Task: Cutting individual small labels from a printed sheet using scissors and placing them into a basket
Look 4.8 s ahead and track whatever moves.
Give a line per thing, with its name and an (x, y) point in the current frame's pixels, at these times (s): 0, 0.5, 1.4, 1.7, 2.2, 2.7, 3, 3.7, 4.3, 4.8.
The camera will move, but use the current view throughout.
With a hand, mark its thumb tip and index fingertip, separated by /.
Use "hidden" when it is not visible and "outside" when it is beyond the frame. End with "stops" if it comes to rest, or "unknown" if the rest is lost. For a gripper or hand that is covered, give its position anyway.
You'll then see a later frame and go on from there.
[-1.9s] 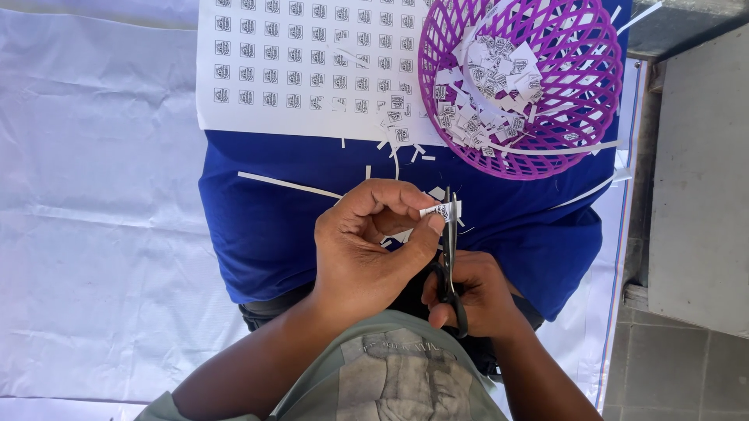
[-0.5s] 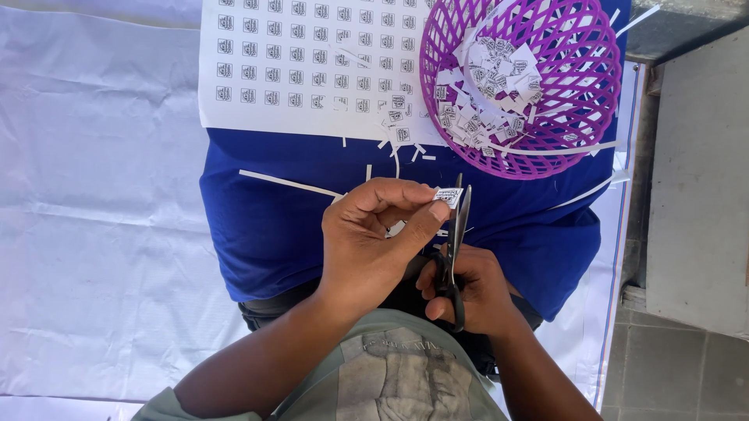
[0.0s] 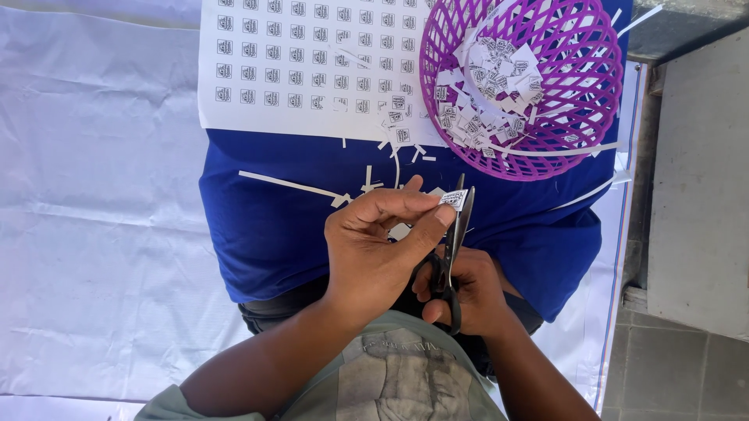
black-handled scissors: (451, 255) (451, 253) (451, 252) (455, 248) (454, 251) (452, 250) (451, 248) (451, 247) (435, 255) (425, 257)
small printed paper label: (453, 200) (454, 201) (453, 203) (434, 199) (443, 199) (445, 203) (445, 203) (443, 202) (391, 150) (446, 92)
left hand: (449, 220)/(436, 204) (453, 222)/(438, 202) (450, 223)/(438, 206) (434, 218)/(437, 185) (431, 212)/(421, 199) (432, 216)/(425, 202) (430, 214)/(425, 200) (433, 214)/(425, 199) (391, 159)/(373, 132) (443, 105)/(438, 84)
right hand: (425, 323)/(418, 294) (423, 320)/(419, 295) (423, 314)/(419, 296) (423, 308)/(426, 296) (424, 317)/(427, 292) (426, 314)/(428, 292) (430, 314)/(432, 293) (428, 310)/(432, 293) (414, 292)/(424, 283) (411, 285)/(421, 276)

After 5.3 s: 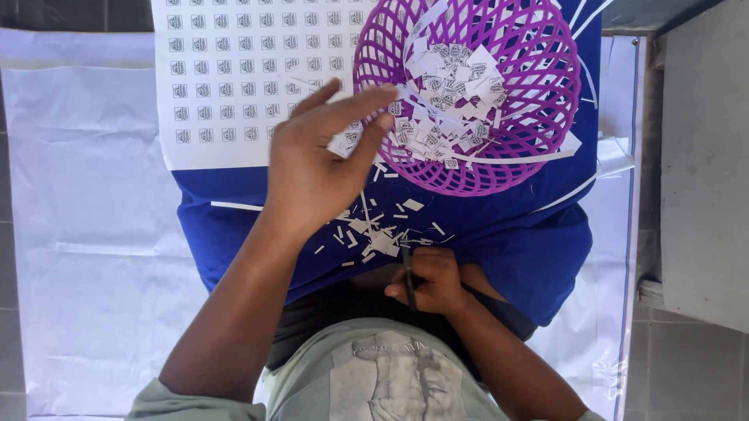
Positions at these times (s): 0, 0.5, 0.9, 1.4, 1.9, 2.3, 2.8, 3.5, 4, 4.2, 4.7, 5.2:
black-handled scissors: (408, 271) (428, 250) (424, 247) (413, 264) (376, 257) (387, 253) (450, 245) (436, 222) (444, 224) (441, 227) (442, 239) (453, 247)
small printed paper label: (360, 148) (360, 148) (368, 154) (352, 174) (333, 199) (317, 200) hidden hidden hidden hidden hidden hidden
left hand: (383, 120)/(388, 99) (366, 168)/(360, 141) (367, 167)/(364, 144) (356, 144)/(356, 136) (321, 198)/(326, 189) (304, 201)/(311, 192) (365, 270)/(360, 270) (381, 285)/(377, 288) (383, 264)/(382, 261) (383, 267)/(378, 266) (372, 271)/(365, 274) (370, 277)/(370, 281)
right hand: (385, 291)/(400, 282) (400, 264)/(405, 265) (398, 261)/(404, 263) (388, 264)/(403, 255) (409, 269)/(398, 241) (419, 263)/(416, 242) (426, 252)/(447, 253) (397, 239)/(413, 233) (404, 243)/(419, 237) (401, 248)/(418, 242) (396, 255)/(411, 251) (405, 258)/(422, 255)

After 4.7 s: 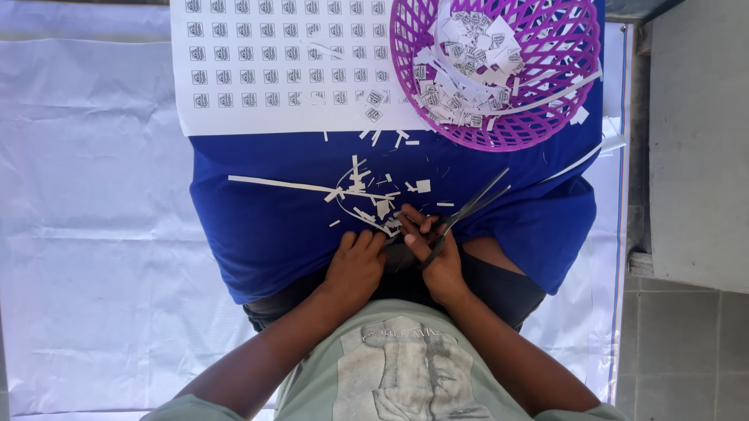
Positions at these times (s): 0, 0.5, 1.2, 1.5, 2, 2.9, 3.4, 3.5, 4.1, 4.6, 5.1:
black-handled scissors: (452, 220) (463, 228) (491, 236) (495, 240) (481, 264) (554, 297) (574, 274) (558, 266) (539, 269) (530, 267) (529, 265)
small printed paper label: hidden hidden hidden (405, 276) (424, 317) (429, 313) (393, 156) (395, 131) (362, 119) (338, 111) (338, 111)
small printed paper label: (414, 218) (414, 218) (414, 218) (414, 218) (414, 218) (414, 218) (414, 218) (414, 218) (414, 218) (414, 218) (424, 232)
left hand: (382, 255)/(375, 258) (379, 262)/(379, 267) (388, 247)/(394, 242) (402, 269)/(398, 272) (421, 314)/(417, 319) (428, 303)/(424, 308) (384, 153)/(387, 150) (389, 121)/(392, 118) (353, 80)/(365, 79) (407, 255)/(401, 261) (408, 258)/(408, 253)
right hand: (407, 237)/(422, 232) (416, 240)/(432, 236) (445, 231)/(463, 234) (450, 234)/(471, 239) (502, 265)/(502, 247) (560, 315)/(559, 289) (557, 264)/(577, 257) (542, 251)/(553, 256) (536, 247)/(544, 252) (522, 246)/(533, 255) (521, 245)/(531, 250)

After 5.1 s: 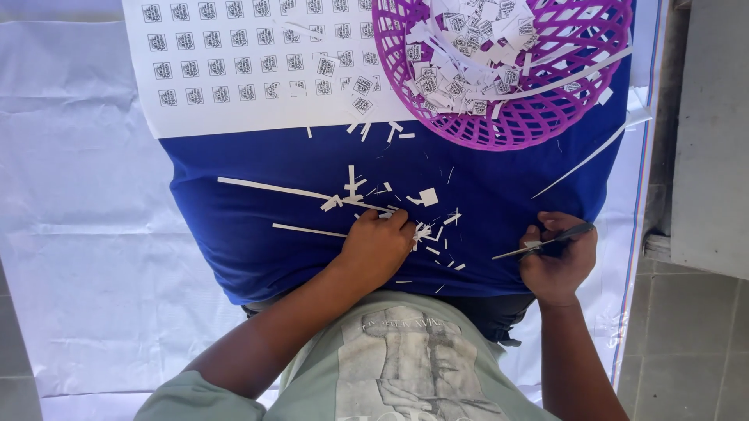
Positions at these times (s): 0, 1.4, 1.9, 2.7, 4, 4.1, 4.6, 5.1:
black-handled scissors: (543, 243) (547, 246) (551, 240) (544, 241) (551, 237) (551, 236) (536, 214) (564, 214)
small printed paper label: (326, 67) hidden (335, 69) (331, 88) (328, 80) (327, 79) (442, 203) (450, 210)
left hand: (411, 233)/(411, 228) (400, 8)/outside (318, 70)/(321, 47) (326, 91)/(326, 70) (315, 72)/(315, 69) (315, 64)/(314, 66) (426, 222)/(431, 205) (434, 239)/(446, 223)
right hand: (536, 221)/(547, 228) (541, 232)/(558, 226) (542, 231)/(561, 223) (536, 220)/(551, 225) (540, 215)/(556, 221) (539, 215)/(556, 221) (472, 245)/(473, 206) (456, 220)/(468, 210)

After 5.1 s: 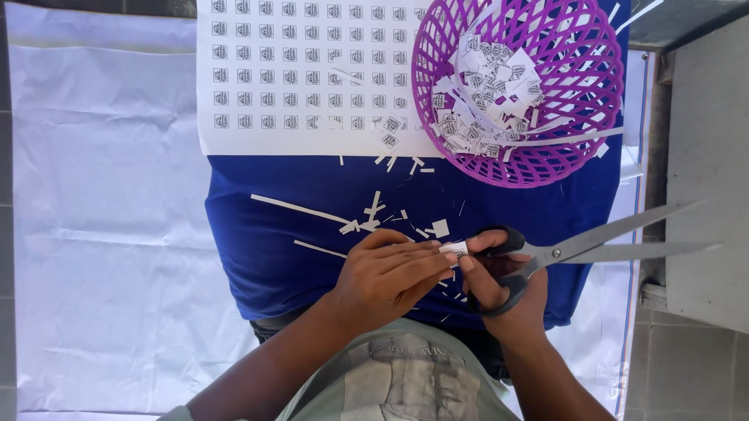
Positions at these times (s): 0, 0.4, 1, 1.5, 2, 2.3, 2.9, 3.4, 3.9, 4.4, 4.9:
black-handled scissors: (555, 254) (544, 270) (468, 263) (471, 263) (473, 261) (473, 262) (609, 275) (535, 259) (481, 259) (469, 261) (469, 260)
small printed paper label: (454, 249) (457, 259) (455, 185) (464, 193) (465, 196) (460, 190) (486, 247) (465, 249) (456, 197) stops
left hand: (445, 269)/(456, 255) (442, 262)/(446, 260) (443, 208)/(440, 197) (453, 213)/(449, 205) (456, 219)/(452, 210) (452, 215)/(451, 207) (476, 262)/(478, 249) (451, 250)/(459, 250) (436, 201)/(436, 204) (446, 203)/(442, 202) (447, 203)/(442, 202)
right hand: (462, 257)/(472, 248) (459, 264)/(472, 245) (441, 319)/(443, 300) (444, 314)/(449, 305) (443, 312)/(451, 305) (443, 317)/(448, 306) (497, 257)/(503, 246) (470, 268)/(477, 254) (439, 324)/(445, 285) (438, 316)/(445, 301) (438, 314)/(445, 303)

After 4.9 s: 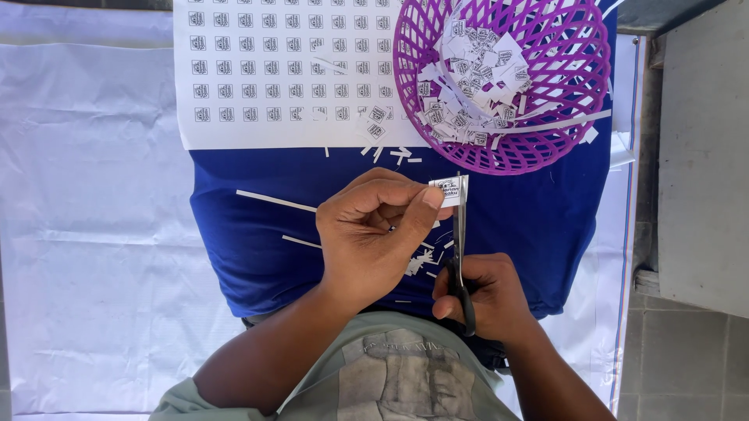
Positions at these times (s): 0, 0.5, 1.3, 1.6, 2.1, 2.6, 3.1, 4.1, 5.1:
small printed paper label: (446, 192) (452, 192) (439, 180) (436, 174) (446, 174) (448, 179) (444, 181) (450, 187) (451, 187)
left hand: (435, 198)/(431, 198) (443, 200)/(440, 178) (429, 193)/(424, 179) (425, 191)/(423, 180) (433, 195)/(436, 185) (437, 197)/(438, 194) (436, 199)/(436, 198) (441, 208)/(443, 204) (441, 210)/(442, 206)
right hand: (430, 311)/(438, 300) (430, 298)/(441, 294) (422, 290)/(431, 286) (419, 302)/(426, 286) (417, 296)/(430, 288) (419, 294)/(432, 291) (422, 303)/(430, 290) (426, 307)/(436, 298) (424, 303)/(435, 295)

